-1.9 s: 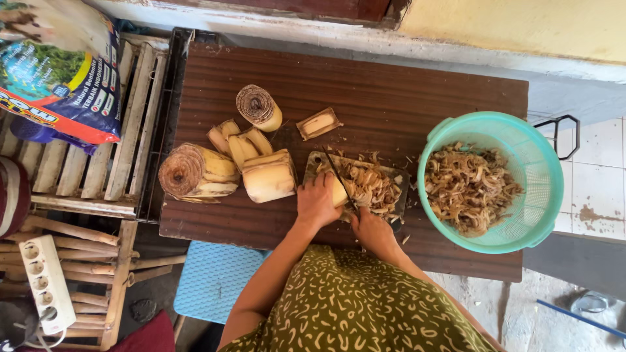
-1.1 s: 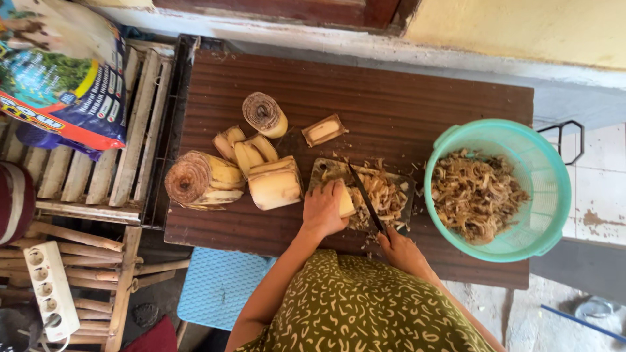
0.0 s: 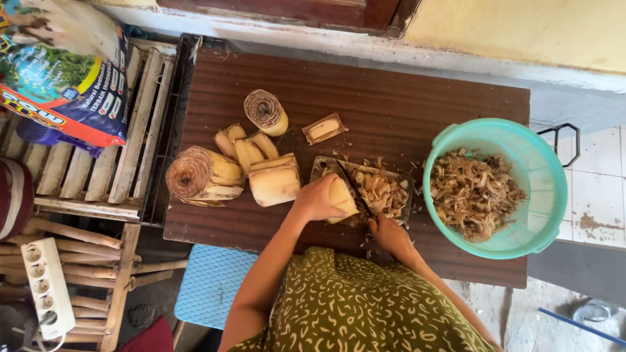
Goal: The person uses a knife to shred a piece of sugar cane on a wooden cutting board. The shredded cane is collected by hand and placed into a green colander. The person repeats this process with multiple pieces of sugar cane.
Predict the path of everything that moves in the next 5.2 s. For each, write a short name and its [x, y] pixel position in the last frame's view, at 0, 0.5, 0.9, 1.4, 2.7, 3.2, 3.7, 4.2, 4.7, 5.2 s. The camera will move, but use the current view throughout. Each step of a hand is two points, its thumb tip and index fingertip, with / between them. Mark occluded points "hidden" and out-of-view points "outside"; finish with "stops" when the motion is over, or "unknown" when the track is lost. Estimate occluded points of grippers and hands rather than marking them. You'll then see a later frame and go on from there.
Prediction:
dark-bladed knife: [357, 195] [378, 192] [368, 191] [365, 185] [357, 187] [360, 197] [359, 183] [368, 197] [360, 191] [360, 190]
pale yellow peeled cane piece: [336, 198] [334, 183] [343, 197] [343, 198] [344, 196] [343, 193] [342, 194] [344, 192] [338, 200] [342, 195]
left hand: [346, 216]/[336, 172] [343, 213]/[340, 176] [347, 219]/[340, 176] [340, 207]/[346, 174] [343, 203]/[345, 178] [346, 214]/[339, 174] [347, 211]/[338, 174] [349, 212]/[348, 172] [344, 205]/[332, 174] [358, 205]/[344, 175]
right hand: [370, 220]/[379, 217] [389, 224]/[391, 228] [378, 230]/[386, 225] [375, 224]/[382, 217] [365, 222]/[375, 221] [370, 236]/[380, 236] [366, 215]/[375, 212] [378, 232]/[384, 232] [372, 228]/[379, 226] [370, 224]/[377, 221]

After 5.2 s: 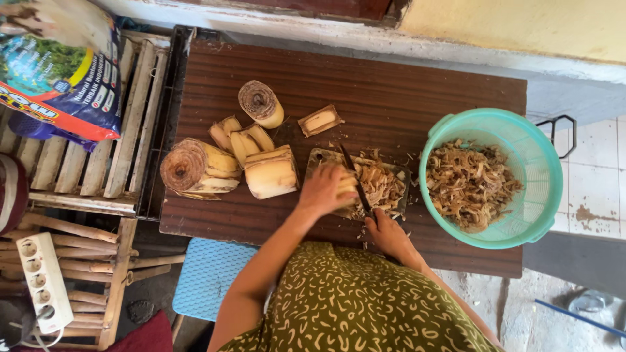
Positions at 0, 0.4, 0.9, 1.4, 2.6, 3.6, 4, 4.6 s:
dark-bladed knife: [357, 184] [364, 183] [369, 181] [360, 173] [357, 174] [371, 188] [364, 193] [356, 179]
left hand: [355, 199]/[341, 169] [344, 174]/[342, 164] [361, 212]/[350, 167] [352, 209]/[351, 170] [351, 211]/[351, 171] [349, 212]/[344, 168] [352, 214]/[348, 171] [357, 214]/[351, 174]
right hand: [368, 218]/[374, 214] [372, 216]/[380, 215] [379, 216]/[390, 209] [368, 206]/[378, 204] [366, 211]/[380, 202] [379, 223]/[389, 218] [374, 231]/[384, 232] [363, 214]/[372, 210]

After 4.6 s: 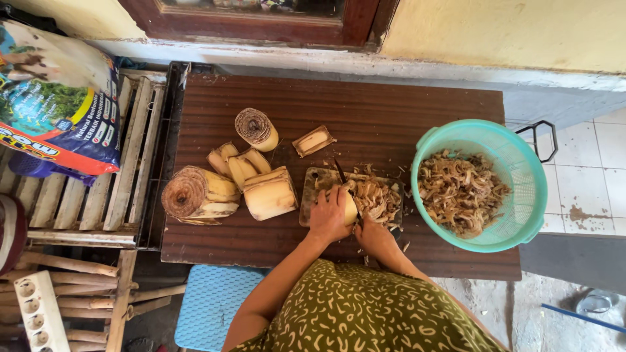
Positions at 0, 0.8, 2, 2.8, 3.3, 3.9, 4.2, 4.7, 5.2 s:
dark-bladed knife: [348, 192] [357, 206] [339, 187] [355, 197] [351, 199] [348, 194] [341, 185] [356, 203] [357, 201]
right hand: [357, 226]/[366, 222] [372, 239]/[380, 238] [353, 221]/[363, 219] [370, 231]/[377, 228] [363, 232]/[371, 232] [360, 229]/[370, 226] [354, 224]/[366, 204] [368, 234]/[374, 228] [367, 232]/[374, 230]

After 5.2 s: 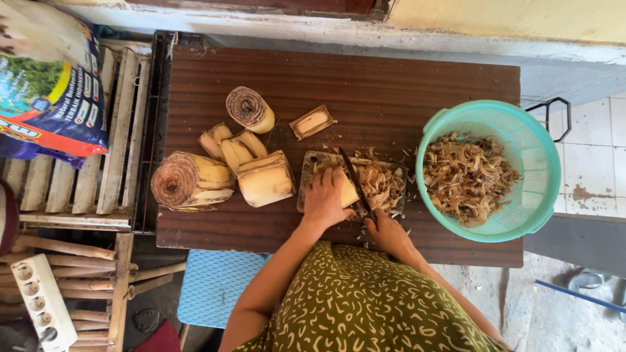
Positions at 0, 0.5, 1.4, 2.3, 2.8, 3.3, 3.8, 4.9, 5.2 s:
dark-bladed knife: [358, 187] [351, 178] [346, 173] [346, 176] [356, 196] [337, 166] [350, 181] [338, 169] [340, 170]
pale yellow peeled cane piece: [340, 191] [339, 189] [341, 185] [340, 183] [338, 180] [337, 181] [332, 189] [330, 182] [332, 183]
left hand: [350, 214]/[338, 169] [342, 207]/[337, 170] [344, 205]/[338, 167] [345, 204]/[337, 166] [343, 200]/[331, 165] [340, 202]/[334, 166] [337, 207]/[328, 168] [341, 202]/[326, 162] [344, 201]/[327, 163]
right hand: [368, 220]/[375, 217] [363, 213]/[372, 211] [359, 211]/[369, 207] [359, 211]/[370, 209] [366, 222]/[376, 218] [354, 203]/[362, 190] [363, 211]/[368, 207] [351, 204]/[361, 200] [352, 204]/[361, 201]

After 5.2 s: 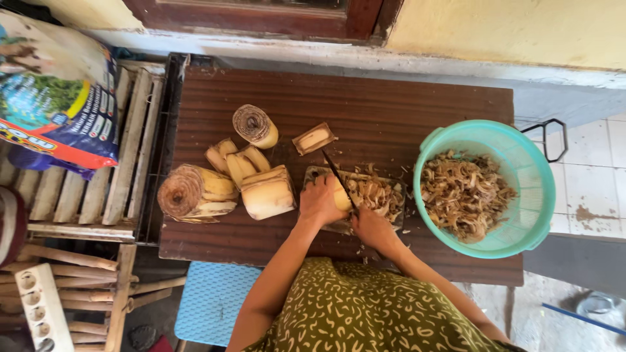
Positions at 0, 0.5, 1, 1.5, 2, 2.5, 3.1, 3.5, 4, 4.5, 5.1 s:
dark-bladed knife: [341, 183] [343, 186] [349, 201] [339, 186] [342, 193] [350, 207] [334, 179] [349, 205] [337, 180] [360, 195] [344, 191]
right hand: [354, 217]/[362, 214] [355, 221]/[365, 217] [361, 233]/[371, 230] [352, 221]/[363, 218] [354, 222]/[365, 220] [357, 229]/[369, 226] [349, 214]/[360, 211] [359, 232]/[371, 223] [350, 215]/[360, 212] [371, 226]/[373, 230] [355, 224]/[366, 222]

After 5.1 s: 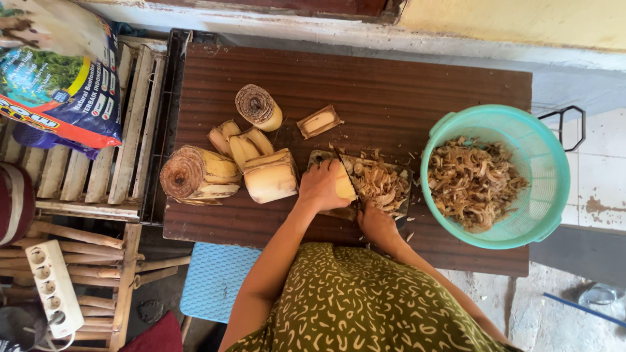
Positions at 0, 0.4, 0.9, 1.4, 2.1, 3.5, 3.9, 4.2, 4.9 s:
dark-bladed knife: [349, 179] [358, 189] [356, 190] [344, 171] [348, 176] [366, 182] [364, 187] [354, 196] [363, 191]
pale yellow peeled cane piece: [338, 183] [336, 186] [342, 189] [341, 190] [344, 188] [338, 185] [329, 187] [327, 194] [339, 203]
left hand: [345, 204]/[334, 163] [342, 191]/[335, 154] [346, 212]/[336, 165] [347, 207]/[338, 166] [349, 211]/[337, 165] [341, 208]/[328, 166] [327, 210]/[332, 182] [340, 214]/[325, 174] [350, 231]/[339, 183]
right hand: [360, 213]/[370, 211] [372, 221]/[379, 214] [369, 225]/[377, 225] [358, 206]/[369, 206] [363, 214]/[373, 211] [376, 217]/[385, 217] [376, 223]/[383, 219] [365, 225]/[376, 220] [373, 226]/[381, 225]

